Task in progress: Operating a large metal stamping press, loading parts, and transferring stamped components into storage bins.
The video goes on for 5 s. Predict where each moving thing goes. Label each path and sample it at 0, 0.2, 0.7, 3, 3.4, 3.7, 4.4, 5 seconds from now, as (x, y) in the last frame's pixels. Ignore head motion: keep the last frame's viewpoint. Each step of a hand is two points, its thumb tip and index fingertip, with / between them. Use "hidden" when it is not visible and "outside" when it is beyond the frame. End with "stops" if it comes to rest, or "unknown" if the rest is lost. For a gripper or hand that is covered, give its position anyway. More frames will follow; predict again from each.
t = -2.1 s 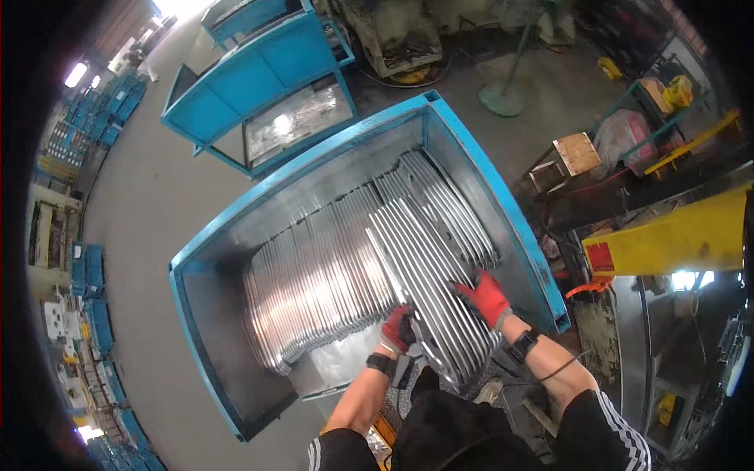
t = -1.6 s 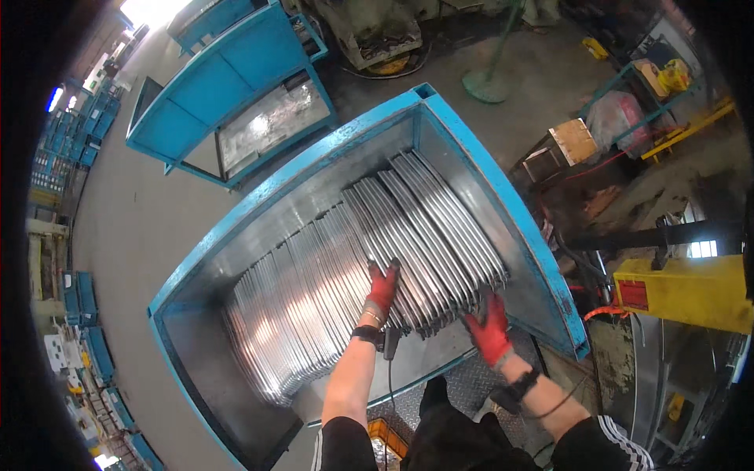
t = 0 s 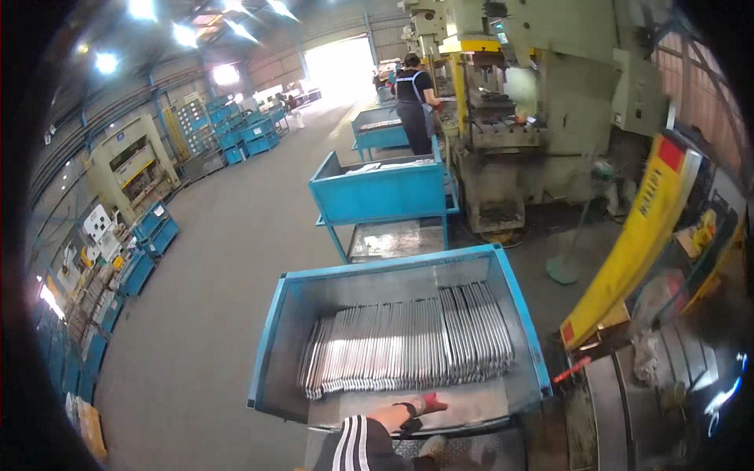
left hand: (448, 407)/(435, 396) (437, 445)/(429, 431) (486, 463)/(492, 452) unknown
right hand: outside/(530, 466) outside outside unknown

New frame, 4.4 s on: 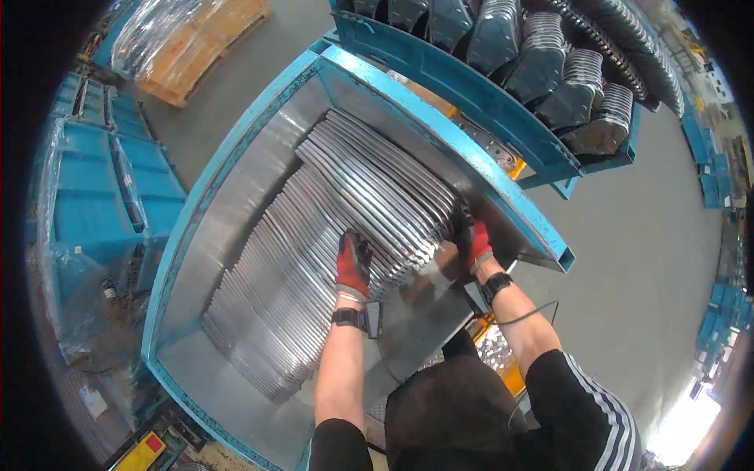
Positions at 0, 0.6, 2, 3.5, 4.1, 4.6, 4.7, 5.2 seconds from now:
bundle of stamped metal brackets: (377, 198) (356, 209) (353, 209) outside outside outside stops
left hand: (345, 237)/(353, 229) (326, 240)/(329, 234) (335, 230)/(342, 225) outside outside outside outside outside
right hand: (469, 210)/(454, 204) (421, 232)/(435, 221) (365, 209)/(388, 191) outside outside outside outside outside

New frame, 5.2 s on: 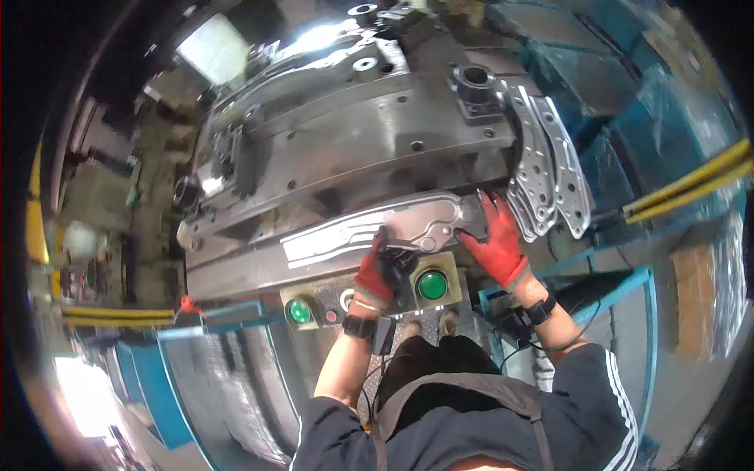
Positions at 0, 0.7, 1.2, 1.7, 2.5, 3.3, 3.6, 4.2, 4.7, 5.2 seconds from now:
bundle of stamped metal brackets: (377, 233) (386, 211) (386, 211) (386, 211) (386, 211) (386, 211) (386, 211) (379, 221) (374, 230) (349, 215)
smaller bundle of stamped metal brackets: (583, 441) (583, 441) (583, 441) (579, 433) (548, 444) (447, 319) (372, 293) (368, 238) (376, 251) (352, 234)
left hand: (382, 242)/(401, 237) (474, 282)/(489, 293) (569, 412)/(567, 406) (578, 428)/(577, 425) (538, 449)/(528, 444) (457, 356)/(463, 337) (381, 304)/(388, 291) (373, 240)/(397, 230) (382, 266)/(395, 258) (384, 276)/(366, 245)
right hand: (461, 236)/(482, 194) (549, 423)/(549, 436) (567, 451)/(565, 463) (562, 444)/(558, 449) (543, 455)/(543, 449) (484, 409)/(488, 374) (435, 322)/(430, 282) (399, 245)/(391, 194) (406, 255)/(397, 213) (374, 221)/(363, 194)

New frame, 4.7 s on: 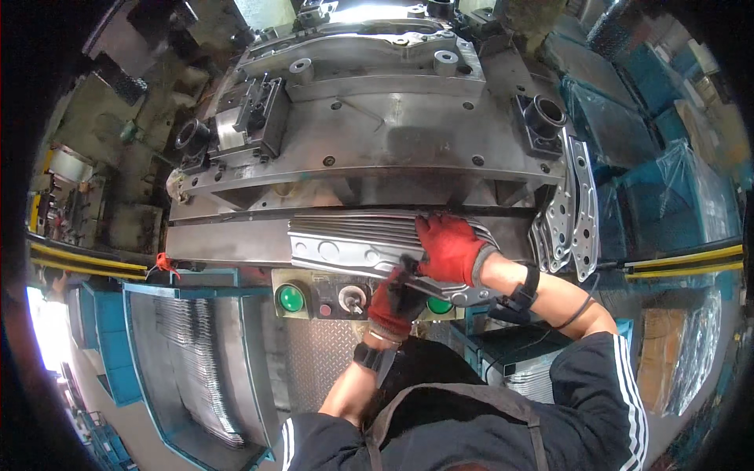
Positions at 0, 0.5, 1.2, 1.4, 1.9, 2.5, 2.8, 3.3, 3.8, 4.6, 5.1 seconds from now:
bundle of stamped metal brackets: (389, 228) (367, 207) (373, 236) (372, 232) stops
smaller bundle of stamped metal brackets: (389, 252) (367, 228) (371, 223) (371, 222) (379, 223) stops
single stamped metal bracket: hidden hidden (372, 222) (373, 221) (399, 201) (349, 30) (344, 37) (365, 43) (354, 40) stops
left hand: (394, 269)/(409, 264) (395, 281)/(384, 245) (336, 291)/(328, 286) (339, 309)/(328, 297) (330, 318)/(321, 303) (269, 295)/(270, 297) (274, 306)/(275, 307) (283, 298)/(283, 289) (295, 298)/(286, 276) (293, 284)/(286, 283) (284, 296)/(279, 295)
right hand: (424, 265)/(424, 218) (402, 222)/(395, 190) (401, 256)/(383, 207) (396, 246)/(376, 208) (417, 230)/(397, 183) (386, 58)/(376, 17) (373, 49)/(358, 31) (379, 57)/(375, 32) (508, 259)/(525, 242) (442, 292)/(460, 287) (436, 292)/(454, 286)

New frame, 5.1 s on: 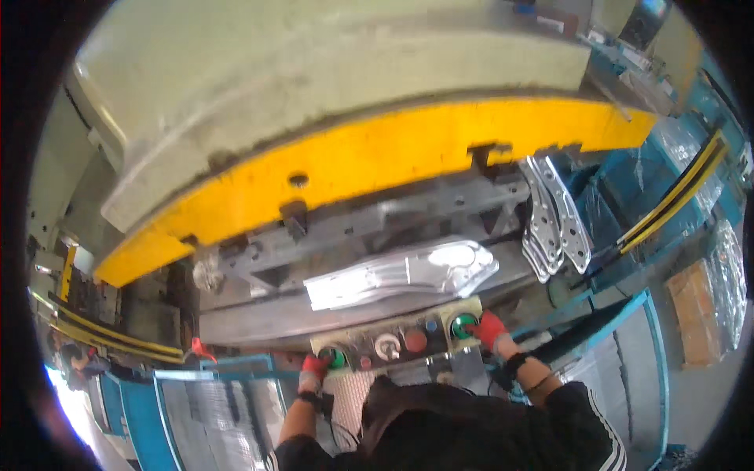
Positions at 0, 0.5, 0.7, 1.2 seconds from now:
single stamped metal bracket: (403, 272) (405, 273) (401, 271) (468, 206)
left hand: (327, 361)/(322, 361) (338, 355)/(327, 342) (334, 343)/(311, 320) (449, 308)/(436, 231)
right hand: (466, 326)/(480, 319) (415, 294)/(396, 257) (410, 290)/(387, 261) (460, 182)/(452, 176)

